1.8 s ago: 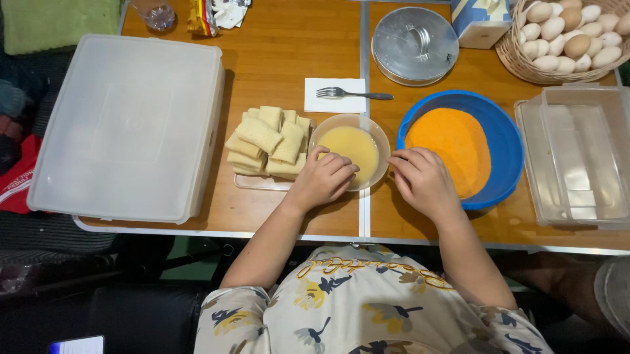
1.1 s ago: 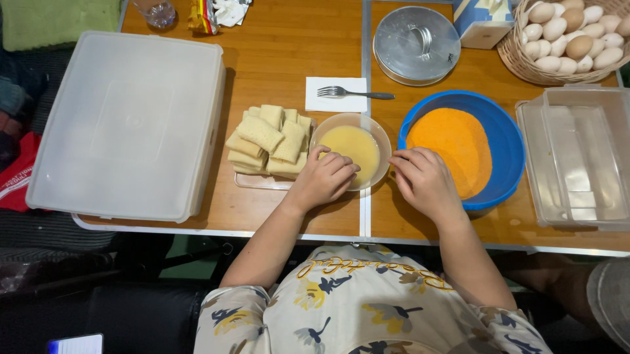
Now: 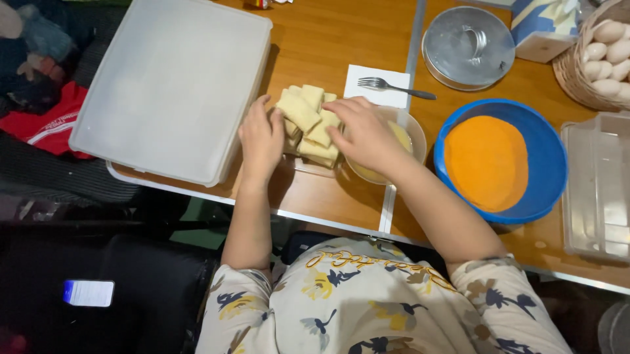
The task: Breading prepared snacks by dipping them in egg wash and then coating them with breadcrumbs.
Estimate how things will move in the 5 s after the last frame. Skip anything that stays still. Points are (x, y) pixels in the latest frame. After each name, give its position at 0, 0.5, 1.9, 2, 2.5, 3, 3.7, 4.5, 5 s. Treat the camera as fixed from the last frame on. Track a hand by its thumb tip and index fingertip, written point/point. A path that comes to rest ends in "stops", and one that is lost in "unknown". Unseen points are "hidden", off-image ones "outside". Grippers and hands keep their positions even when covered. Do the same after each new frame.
folded rectangular pastry roll: (298, 110) (297, 106) (347, 124) (366, 131) (394, 142) (385, 138) (381, 153) (384, 165) (387, 152)
left hand: (276, 110)/(266, 96) (290, 106)/(282, 92) (342, 129)/(342, 97) (360, 134)/(362, 102) (387, 141)/(392, 116) (380, 130)/(385, 111) (380, 150)/(387, 140) (373, 171)/(377, 155) (378, 155)/(382, 140)
right hand: (328, 130)/(327, 106) (301, 121)/(310, 99) (353, 130)/(356, 113) (371, 136)/(372, 119) (394, 144)/(397, 130) (388, 141)/(388, 129) (392, 165)/(386, 159) (387, 177)/(388, 159) (393, 158)/(394, 144)

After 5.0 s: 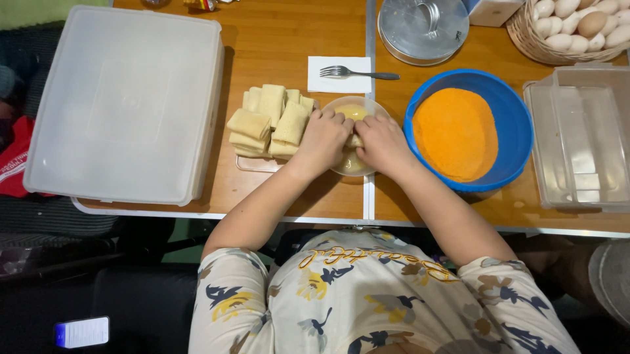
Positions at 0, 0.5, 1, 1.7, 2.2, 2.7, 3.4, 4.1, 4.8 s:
folded rectangular pastry roll: (353, 142) (350, 142) (350, 147) (352, 135) (356, 131) (355, 133) (357, 124) (358, 121) (458, 128)
left hand: (344, 146)/(346, 131) (338, 141)/(342, 136) (345, 154)/(341, 141) (347, 140)/(339, 133) (350, 138)/(341, 128) (353, 143)/(345, 129) (352, 137)/(345, 123) (351, 136)/(347, 123) (446, 128)/(441, 114)
right hand: (360, 148)/(359, 132) (356, 150)/(357, 137) (354, 154)/(353, 136) (355, 142)/(358, 133) (357, 141)/(358, 127) (358, 141)/(355, 127) (363, 135)/(360, 119) (361, 134)/(358, 118) (459, 137)/(455, 126)

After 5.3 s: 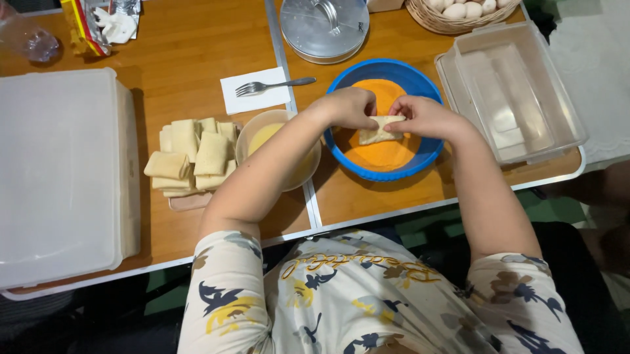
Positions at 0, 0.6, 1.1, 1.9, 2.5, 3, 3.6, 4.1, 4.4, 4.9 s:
left hand: (374, 128)/(368, 117) (379, 96)/(369, 101) (388, 107)/(381, 107) (371, 95)/(356, 98) (371, 90)/(381, 103) (376, 83)/(358, 96) (385, 106)/(377, 104) (381, 148)/(379, 113) (381, 153)/(378, 117) (376, 155)/(376, 115)
right hand: (388, 130)/(392, 119) (380, 99)/(378, 89) (403, 105)/(394, 91) (415, 104)/(416, 92) (397, 110)/(391, 104) (389, 108)/(382, 108) (395, 108)/(386, 105) (384, 150)/(386, 113) (388, 143)/(394, 104) (388, 144)/(384, 111)

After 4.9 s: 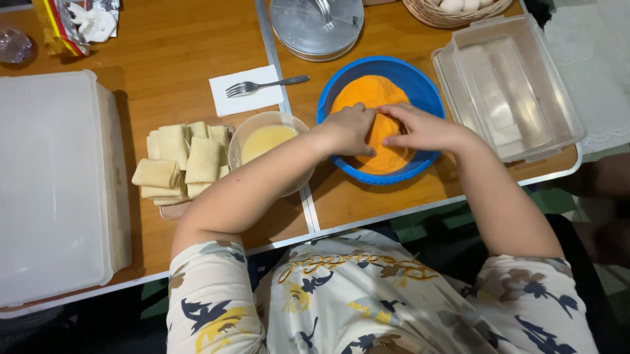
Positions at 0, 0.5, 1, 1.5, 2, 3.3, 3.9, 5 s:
folded rectangular pastry roll: (384, 131) (384, 116) (382, 115) (382, 115) (386, 116) (386, 115) (387, 111) (377, 114)
left hand: (373, 155)/(372, 115) (374, 140)/(375, 101) (366, 76)/(380, 91) (370, 80)/(372, 92) (385, 121)/(371, 100) (383, 103)/(362, 105) (376, 120)/(378, 93) (367, 152)/(365, 121)
right hand: (385, 144)/(380, 110) (382, 122)/(375, 102) (397, 96)/(386, 99) (402, 97)/(387, 96) (387, 129)/(376, 110) (397, 113)/(393, 100) (393, 115)/(391, 101) (374, 96)/(370, 94)

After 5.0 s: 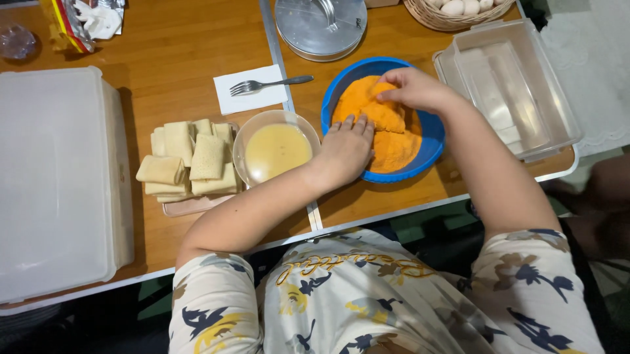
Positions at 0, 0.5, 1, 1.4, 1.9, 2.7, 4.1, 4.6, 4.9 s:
folded rectangular pastry roll: (384, 117) (384, 117) (384, 117) (384, 117) (384, 117) (384, 117) (395, 105) (396, 104) (400, 100)
left hand: (370, 153)/(368, 121) (364, 144)/(364, 119) (367, 148)/(361, 123) (366, 149)/(358, 122) (368, 143)/(360, 112) (369, 122)/(374, 89) (368, 121)/(369, 94) (367, 123)/(367, 96) (380, 123)/(373, 81)
right hand: (377, 97)/(373, 95) (379, 139)/(379, 102) (375, 133)/(378, 97) (378, 131)/(381, 95) (400, 118)/(406, 83) (397, 126)/(394, 91) (393, 121)/(386, 93) (390, 117)/(389, 93) (392, 107)/(397, 84)

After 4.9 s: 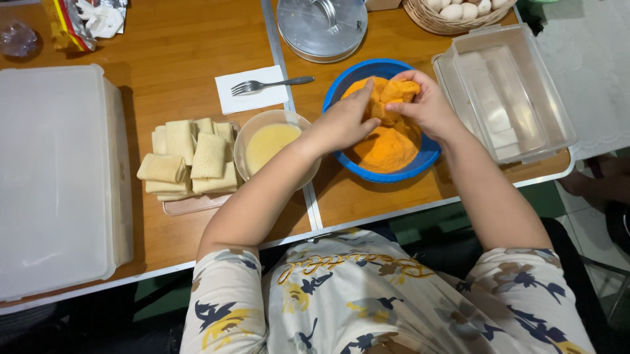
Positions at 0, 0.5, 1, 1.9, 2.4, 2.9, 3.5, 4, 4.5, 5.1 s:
folded rectangular pastry roll: (397, 98) (397, 100) (392, 105) (392, 103) (396, 102) (397, 100) (394, 100) (400, 98) (391, 113) (394, 104)
left hand: (377, 121)/(371, 80) (394, 110)/(393, 105) (391, 109)/(389, 107) (378, 114)/(379, 95) (387, 121)/(389, 88) (384, 119)/(388, 83) (375, 109)/(382, 80) (395, 89)/(398, 89) (392, 101)/(390, 105) (387, 92)/(392, 91)
right hand: (389, 106)/(394, 83) (394, 95)/(401, 79) (411, 93)/(405, 93) (389, 118)/(386, 94) (387, 121)/(386, 95) (388, 117)/(393, 100) (388, 117)/(394, 98) (397, 98)/(396, 94) (401, 101)/(395, 104) (404, 98)/(398, 95)

